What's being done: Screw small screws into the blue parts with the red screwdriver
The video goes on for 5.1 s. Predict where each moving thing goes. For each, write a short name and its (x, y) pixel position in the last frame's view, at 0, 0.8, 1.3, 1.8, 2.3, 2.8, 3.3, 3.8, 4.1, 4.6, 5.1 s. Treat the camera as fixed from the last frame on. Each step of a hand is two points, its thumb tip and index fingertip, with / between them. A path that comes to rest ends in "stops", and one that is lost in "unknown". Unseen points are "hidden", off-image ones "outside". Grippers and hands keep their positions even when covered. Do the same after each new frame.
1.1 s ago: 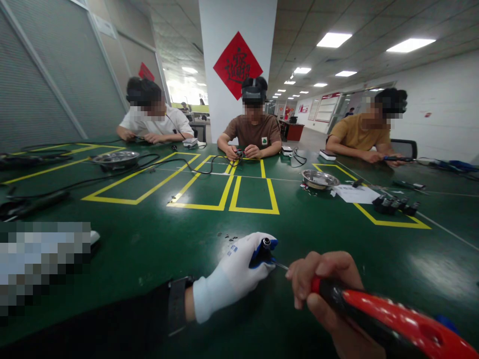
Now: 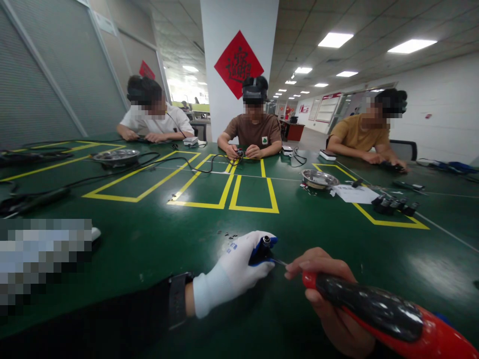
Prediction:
red and black screwdriver: (367, 304) (375, 299) (386, 281) (374, 280) (372, 297) (369, 305) (371, 312) (367, 294) (380, 280) (376, 291) (373, 290)
right hand: (307, 291)/(302, 269) (319, 283)/(328, 252) (367, 283)/(356, 259) (329, 273)/(327, 259) (305, 287)/(315, 276) (307, 279)/(325, 284) (330, 308)/(313, 278) (322, 278)/(322, 273) (366, 280)/(339, 269) (347, 287)/(333, 270) (319, 290)/(323, 266)

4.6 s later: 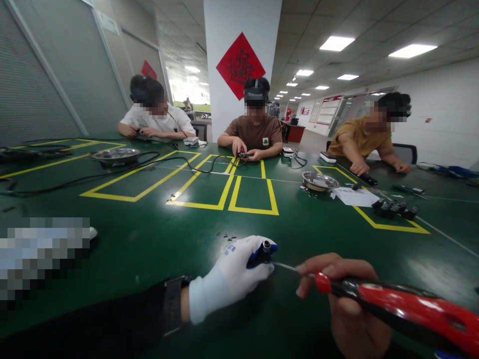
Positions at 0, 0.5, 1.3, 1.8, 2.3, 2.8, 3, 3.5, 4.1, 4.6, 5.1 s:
red and black screwdriver: (378, 300) (375, 300) (376, 308) (376, 305) (376, 289) (382, 325) (371, 327) (370, 323) (372, 312) (373, 308) (389, 290)
right hand: (348, 296)/(333, 277) (318, 298)/(324, 273) (321, 291)/(319, 261) (311, 279)/(317, 267) (328, 278)/(328, 249) (311, 311)/(325, 305) (314, 309)/(318, 287) (314, 303)/(319, 279) (320, 297)/(327, 276) (307, 287)/(326, 285) (356, 274)/(336, 264)

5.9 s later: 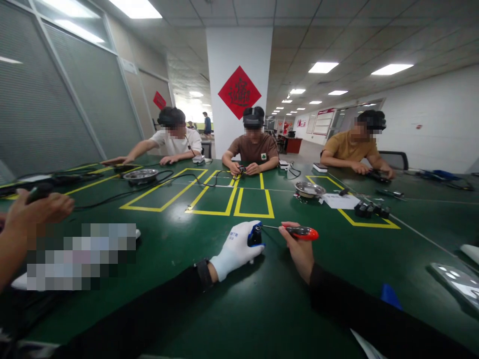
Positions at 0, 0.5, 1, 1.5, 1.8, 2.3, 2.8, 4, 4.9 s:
red and black screwdriver: (298, 232) (287, 229) (279, 229) (277, 232) (280, 229) (283, 228) (283, 228) (273, 241) (264, 236)
left hand: (262, 248)/(261, 224) (233, 216)/(232, 216) (240, 228)/(233, 223) (241, 230)/(234, 223) (241, 230)/(234, 223) (234, 216)/(239, 219) (240, 220)/(246, 223) (242, 224)/(244, 230) (260, 244)/(258, 255)
right hand: (281, 229)/(282, 226) (282, 226)/(284, 226) (286, 223)/(284, 228) (285, 225)/(283, 229) (289, 224)/(287, 229) (295, 222)/(295, 229) (297, 221)/(294, 229) (270, 249)/(271, 239) (263, 250)/(262, 249)

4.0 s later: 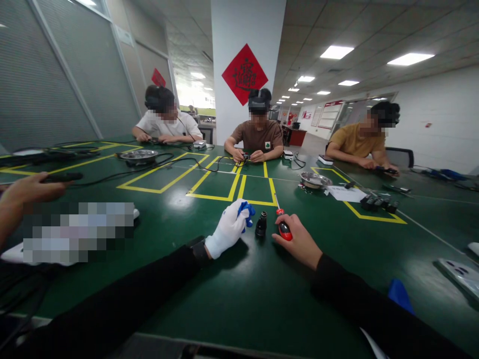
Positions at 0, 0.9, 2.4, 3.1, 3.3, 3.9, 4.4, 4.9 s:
red and black screwdriver: (283, 226) (279, 218) (279, 218) (279, 218) (279, 218) (279, 225) (278, 231) (332, 199)
left hand: (249, 207)/(250, 214) (269, 229)/(265, 240) (265, 234)/(263, 206) (265, 236)/(266, 218) (265, 237)/(266, 218) (266, 237)/(266, 213) (267, 234)/(269, 215) (267, 235)/(268, 211)
right hand: (276, 235)/(277, 225) (272, 234)/(271, 233) (271, 230)/(269, 232) (269, 231)/(267, 233) (270, 228)/(270, 229) (283, 229)/(272, 228) (285, 231)/(275, 232) (310, 213)/(304, 207)

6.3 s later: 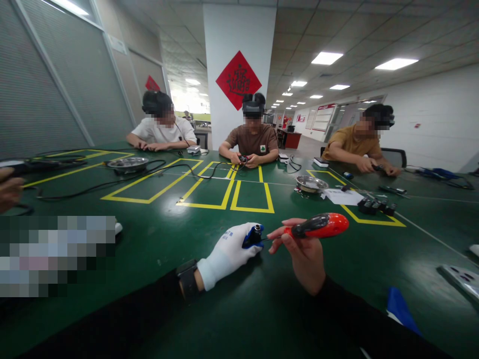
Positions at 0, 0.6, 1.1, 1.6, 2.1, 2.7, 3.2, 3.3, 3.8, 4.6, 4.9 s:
red and black screwdriver: (311, 228) (314, 230) (311, 221) (317, 241) (318, 235) (314, 238) (312, 237) (314, 243) (312, 246) (306, 232) (328, 239)
right hand: (284, 234)/(286, 225) (287, 235)/(286, 225) (290, 228)/(285, 216) (282, 237)/(292, 223) (286, 235)/(294, 228) (283, 238)/(293, 231) (281, 240)/(288, 231) (280, 241)/(291, 234) (279, 246)/(289, 238) (281, 241)/(278, 230) (307, 236)/(289, 235)

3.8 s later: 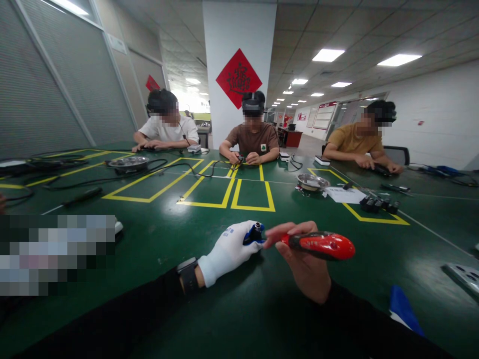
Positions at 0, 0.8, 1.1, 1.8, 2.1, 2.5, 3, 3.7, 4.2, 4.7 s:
red and black screwdriver: (314, 244) (308, 229) (331, 237) (280, 250) (279, 259) (279, 259) (294, 233) (306, 223) (289, 225) (280, 226)
left hand: (262, 243)/(264, 233) (262, 244)/(264, 232) (262, 243)/(265, 229) (259, 244)/(257, 214) (225, 205)/(224, 191) (230, 221)/(225, 210) (235, 224)/(228, 211) (235, 232)/(228, 210) stops
right hand: (281, 244)/(291, 236) (283, 239)/(279, 228) (309, 234)/(291, 232) (277, 243)/(270, 241) (280, 247)/(268, 249) (280, 246)/(266, 247) (281, 225)/(282, 226) (287, 218)/(289, 222) (286, 219)/(283, 221) (280, 222)/(277, 221)

